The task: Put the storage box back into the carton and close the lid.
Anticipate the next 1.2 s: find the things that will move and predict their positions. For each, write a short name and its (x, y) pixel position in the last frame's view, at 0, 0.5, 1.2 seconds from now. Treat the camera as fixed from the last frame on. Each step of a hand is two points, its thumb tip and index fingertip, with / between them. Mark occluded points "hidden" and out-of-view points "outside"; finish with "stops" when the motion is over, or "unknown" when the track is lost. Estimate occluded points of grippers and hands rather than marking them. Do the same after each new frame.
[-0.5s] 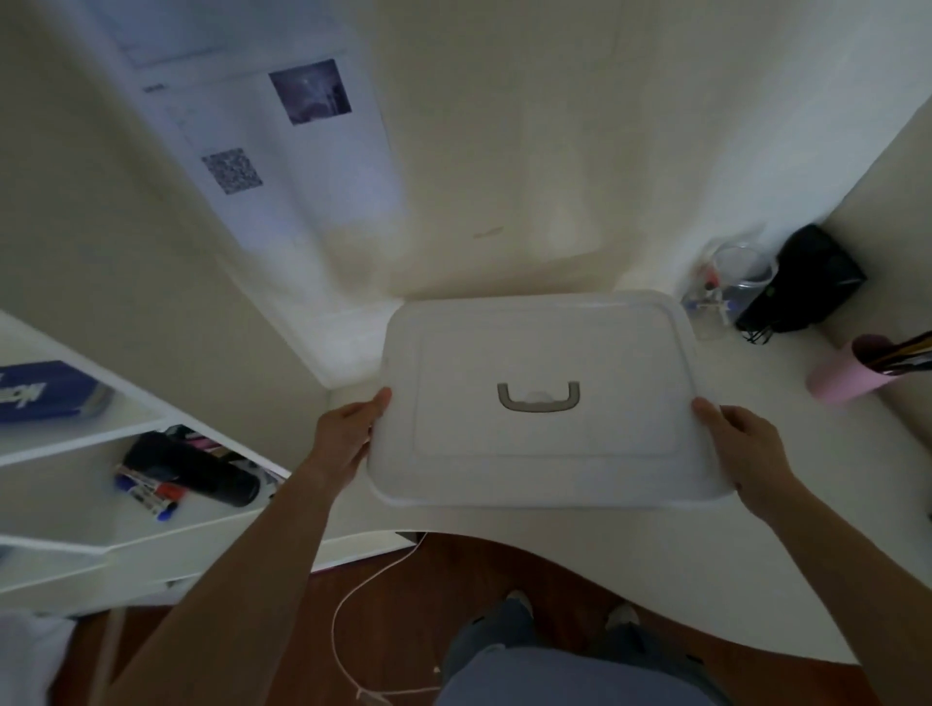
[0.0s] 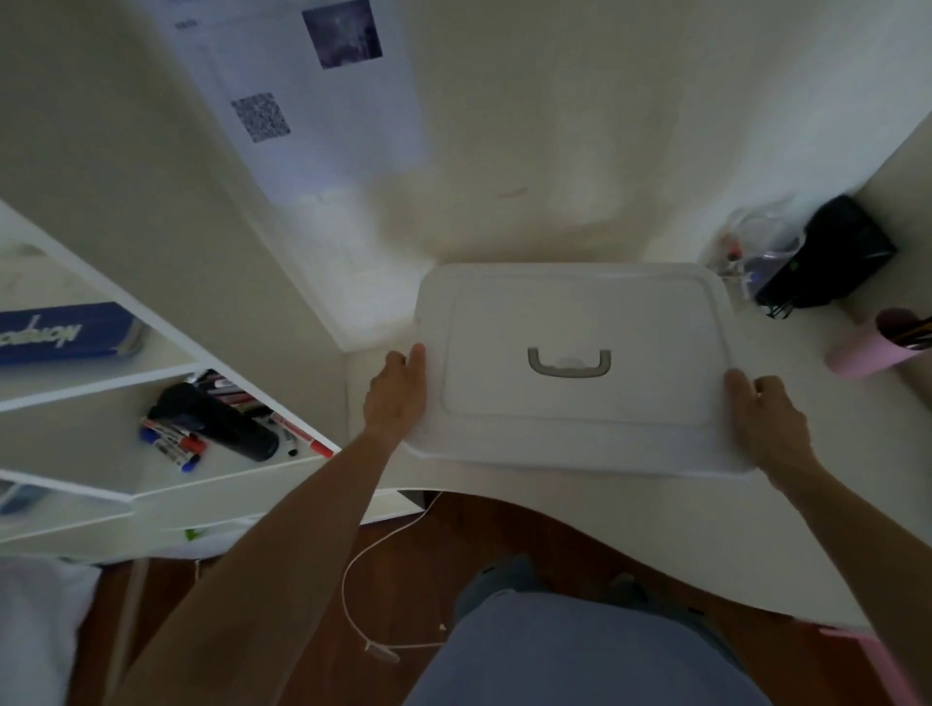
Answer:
left hand: (417, 345)/(411, 369) (419, 343)/(408, 362) (507, 331)/(491, 284)
right hand: (736, 371)/(743, 396) (731, 370)/(733, 397) (656, 322)/(678, 283)

